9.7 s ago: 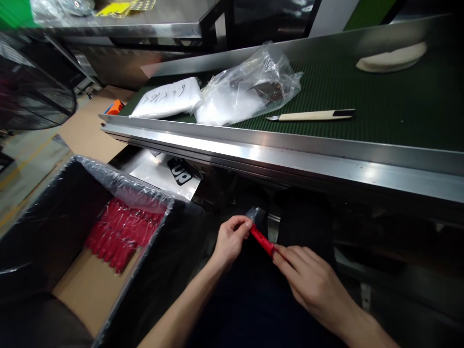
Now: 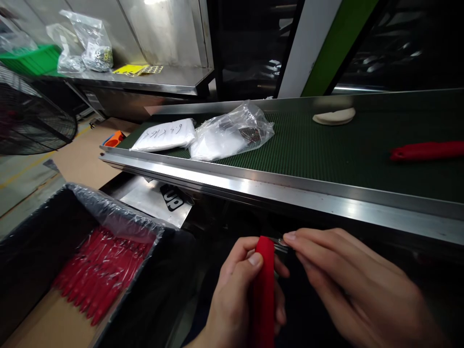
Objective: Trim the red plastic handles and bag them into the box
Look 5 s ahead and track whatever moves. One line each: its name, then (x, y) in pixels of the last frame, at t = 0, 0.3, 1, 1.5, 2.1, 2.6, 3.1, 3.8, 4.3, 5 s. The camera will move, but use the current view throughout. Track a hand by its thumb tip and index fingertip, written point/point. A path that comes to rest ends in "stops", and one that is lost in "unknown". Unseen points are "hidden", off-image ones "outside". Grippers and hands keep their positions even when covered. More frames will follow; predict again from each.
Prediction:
trimming knife with cream handle: (283, 243) (283, 244) (278, 264) (289, 273) (307, 285) (327, 243) (323, 268) (305, 265) (306, 269) (307, 270)
red plastic handle: (264, 292) (264, 293) (261, 288) (252, 267) (260, 287) (260, 303) (264, 299) (268, 313) (269, 319) (270, 321)
left hand: (255, 251)/(275, 257) (257, 251)/(275, 255) (254, 244)/(268, 249) (247, 230)/(259, 230) (253, 241)/(266, 247) (290, 284)/(272, 274) (293, 276)/(278, 267) (294, 287)/(287, 280) (290, 289)/(295, 285) (290, 290)/(296, 287)
right hand: (312, 263)/(286, 243) (314, 264)/(289, 245) (313, 287)/(283, 268) unknown

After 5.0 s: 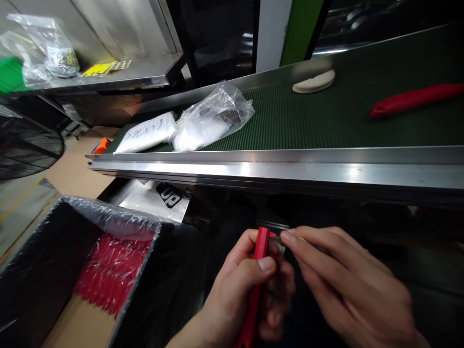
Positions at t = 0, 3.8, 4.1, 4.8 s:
trimming knife with cream handle: (286, 236) hidden (323, 223) (259, 229)
red plastic handle: (255, 287) (304, 114) stops
red plastic handle: (417, 100) (430, 63) (259, 238) (248, 272)
left hand: (267, 256)/(275, 253) outside (272, 214)/(267, 204) (237, 235)/(253, 239)

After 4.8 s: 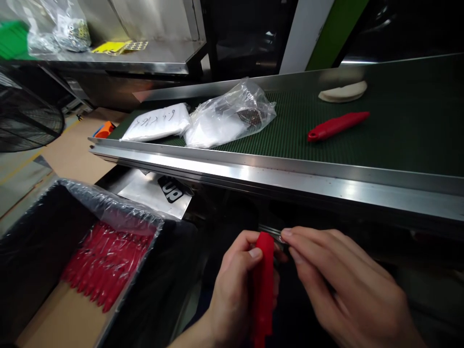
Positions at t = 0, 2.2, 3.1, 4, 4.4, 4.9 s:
trimming knife with cream handle: (285, 246) hidden (318, 258) (310, 262) (337, 273) (341, 271)
red plastic handle: (262, 288) (253, 269) (261, 304) (272, 312) (270, 332) (267, 339)
left hand: (256, 247)/(273, 254) (269, 240)/(262, 232) (291, 295)/(273, 276) (302, 332)/(300, 303) (272, 287)/(309, 304) (270, 291)/(324, 331)

